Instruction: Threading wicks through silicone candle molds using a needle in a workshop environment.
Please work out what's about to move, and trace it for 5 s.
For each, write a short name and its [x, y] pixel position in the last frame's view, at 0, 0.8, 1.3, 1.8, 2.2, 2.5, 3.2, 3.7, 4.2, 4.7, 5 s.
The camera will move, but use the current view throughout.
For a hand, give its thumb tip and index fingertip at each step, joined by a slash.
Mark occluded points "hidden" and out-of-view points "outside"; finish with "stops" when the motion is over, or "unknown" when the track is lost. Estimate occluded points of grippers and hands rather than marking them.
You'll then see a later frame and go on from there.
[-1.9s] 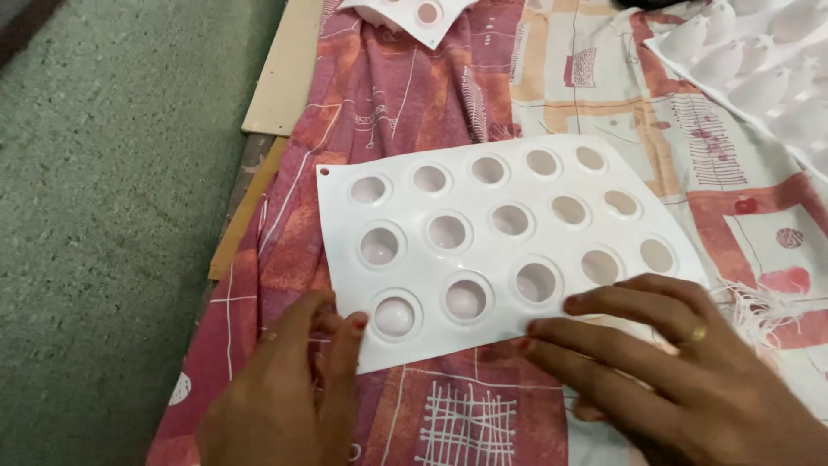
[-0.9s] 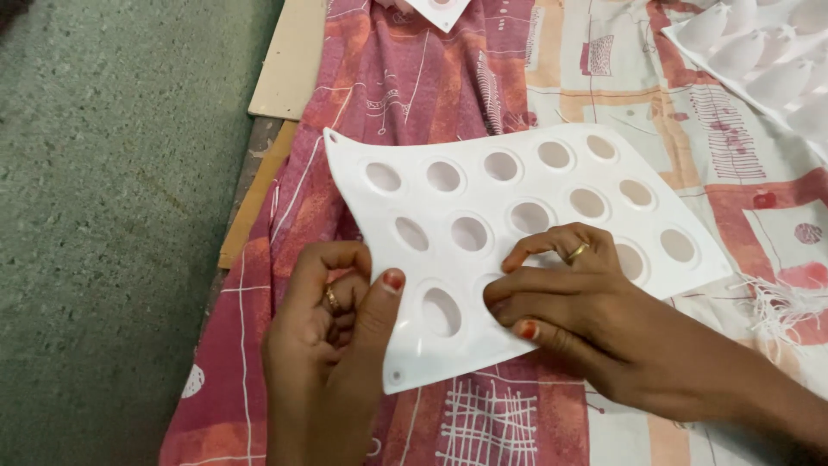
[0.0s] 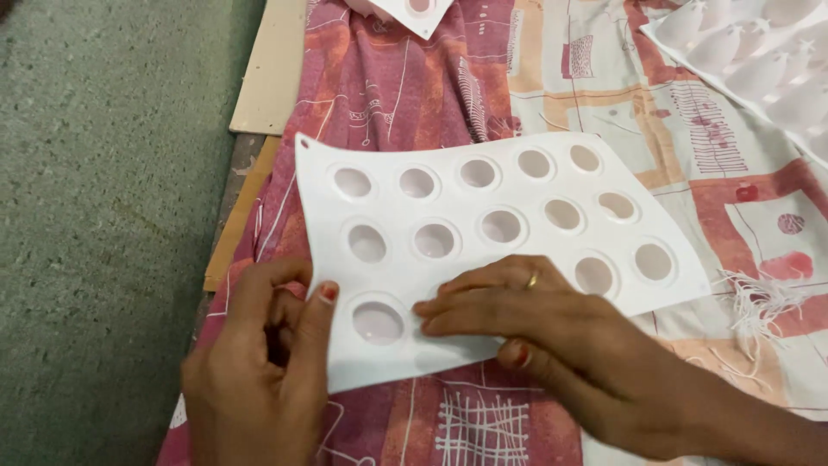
white silicone mold with round cavities: [492, 239] [461, 231] stops
long metal needle: hidden [590, 143] [577, 161] [573, 168] [569, 173] [565, 165] [566, 176] [559, 176] [562, 167] [563, 171] [571, 184]
bundle of white wicks: [761, 304] [761, 304] [761, 304] [761, 304] [735, 233] [578, 204] [582, 206] [574, 206] [598, 181] [649, 145] [649, 145]
left hand: [330, 295]/[310, 281] [557, 209]/[601, 184] [596, 212]/[608, 196] [549, 192]/[567, 175] [547, 195]/[577, 167] [546, 199]/[564, 171] [560, 209]/[557, 191] [574, 218]/[549, 197] [559, 200]/[550, 192] [554, 200]/[549, 196] [556, 212]/[554, 202]
right hand: [491, 360]/[432, 331] [586, 145]/[547, 193] [590, 148]/[551, 195] unknown

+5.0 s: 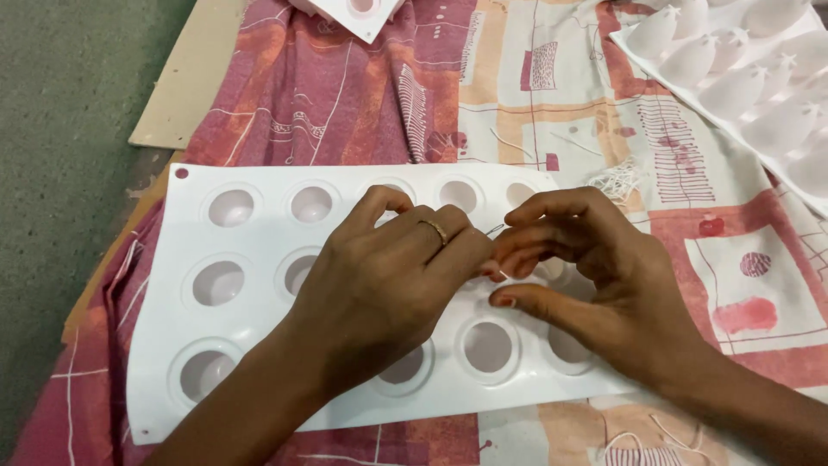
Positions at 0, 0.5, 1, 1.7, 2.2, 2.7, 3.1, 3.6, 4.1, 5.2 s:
long metal needle: [494, 230] [425, 172] [487, 252] [492, 255] [494, 260] [495, 268] stops
single white wick: [502, 273] [506, 262] [527, 252] [545, 265] [516, 254] [515, 260] [517, 265] [520, 265] stops
left hand: [475, 264]/[473, 253] [422, 201]/[423, 144] [471, 273]/[483, 231] [473, 271]/[473, 252] [478, 275]/[471, 256] [478, 279]/[474, 262] stops
right hand: [506, 302]/[515, 214] [530, 264]/[505, 252] [536, 260]/[530, 266] [549, 235]/[540, 256] [529, 262]/[515, 252] [525, 266]/[513, 257] [530, 272]/[518, 260] [530, 274]/[518, 262] [538, 274]/[527, 269] [534, 267]/[519, 253]

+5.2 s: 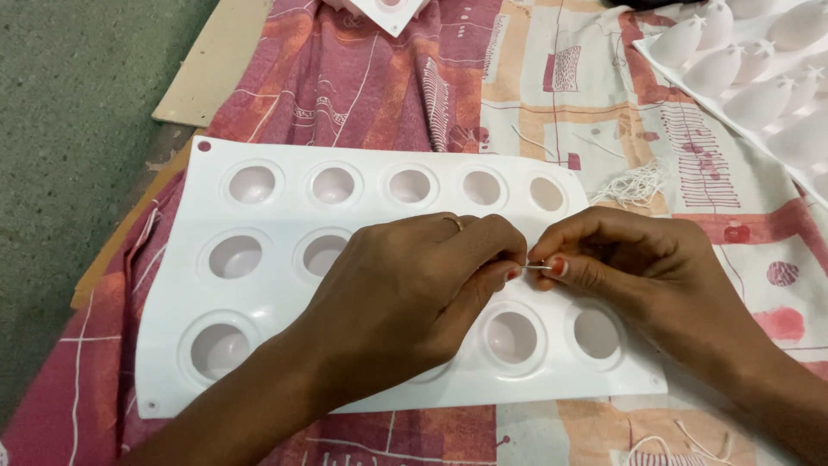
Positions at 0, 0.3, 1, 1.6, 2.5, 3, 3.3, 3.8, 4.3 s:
single white wick: [545, 267] [553, 260] [555, 262] [548, 271] [549, 276] [550, 278] [562, 269] [535, 272] [541, 272]
left hand: [511, 273]/[511, 254] [508, 266]/[504, 251] [513, 267]/[508, 249] [512, 271]/[505, 257] [511, 273]/[507, 254] [509, 274]/[505, 257] [508, 273]/[501, 255] [508, 277]/[503, 256] [508, 279]/[497, 265]
right hand: [556, 268]/[541, 253] [558, 265]/[542, 256] [560, 264]/[546, 255] [553, 275]/[545, 264] [557, 281]/[549, 268] [557, 285]/[549, 269] [555, 287]/[545, 269] [547, 295]/[539, 261] [559, 287]/[553, 269]

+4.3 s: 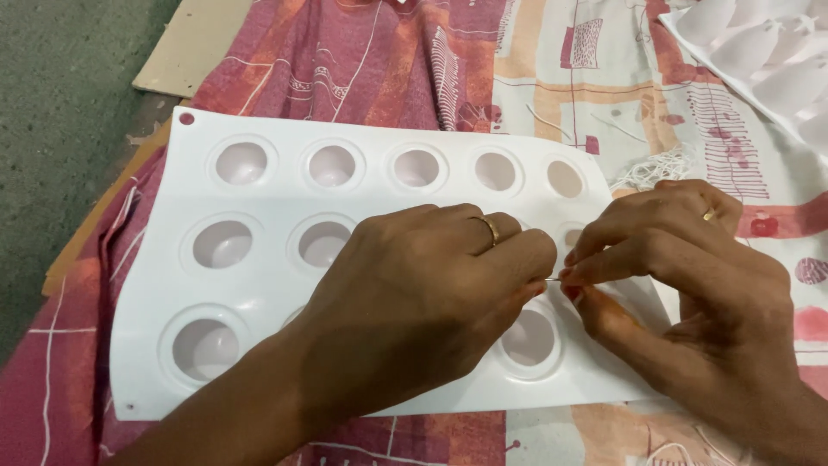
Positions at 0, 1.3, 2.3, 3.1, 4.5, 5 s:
single white wick: [565, 280] [578, 278] [575, 273] [575, 268] stops
right hand: [584, 297]/[581, 277] [594, 300]/[580, 263] [603, 280]/[593, 255] [598, 280]/[584, 269] [584, 296]/[573, 254] [582, 291]/[575, 254]

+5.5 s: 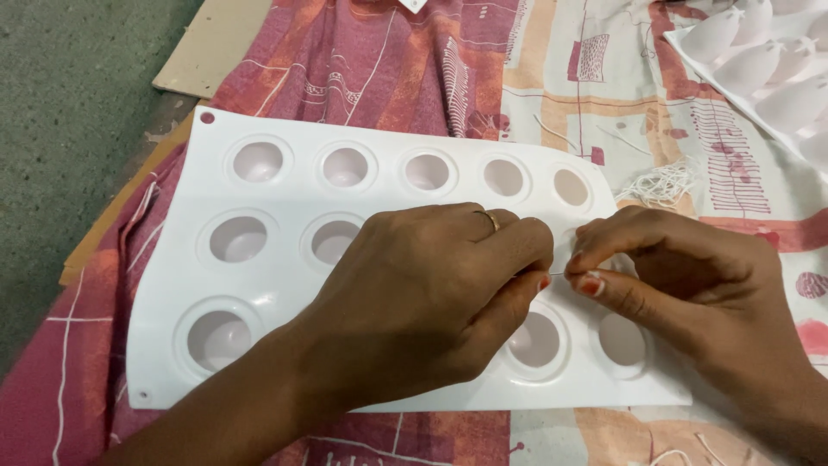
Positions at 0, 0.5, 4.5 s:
white silicone mold with round cavities: [422, 254] [422, 254] [415, 229]
left hand: [538, 282]/[524, 272] [537, 280]/[525, 271] [525, 176]/[548, 199]
right hand: [593, 288]/[578, 270] [593, 305]/[583, 276] unknown

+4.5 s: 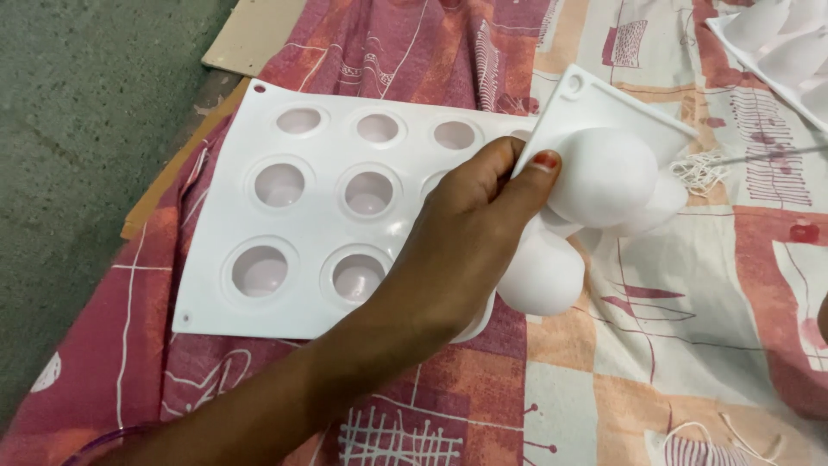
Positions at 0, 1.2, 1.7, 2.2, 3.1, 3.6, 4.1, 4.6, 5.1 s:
long metal needle: hidden hidden [652, 264] [634, 239] [684, 261] [632, 270] [625, 273] [605, 266] [614, 269]
left hand: [551, 155]/[574, 180] [565, 184]/[585, 181] [564, 192]/[587, 192] [570, 193]/[588, 188] [585, 252]/[615, 231] [607, 268]/[617, 248] [604, 262]/[622, 245] [612, 285]/[627, 196] [612, 310]/[627, 207]

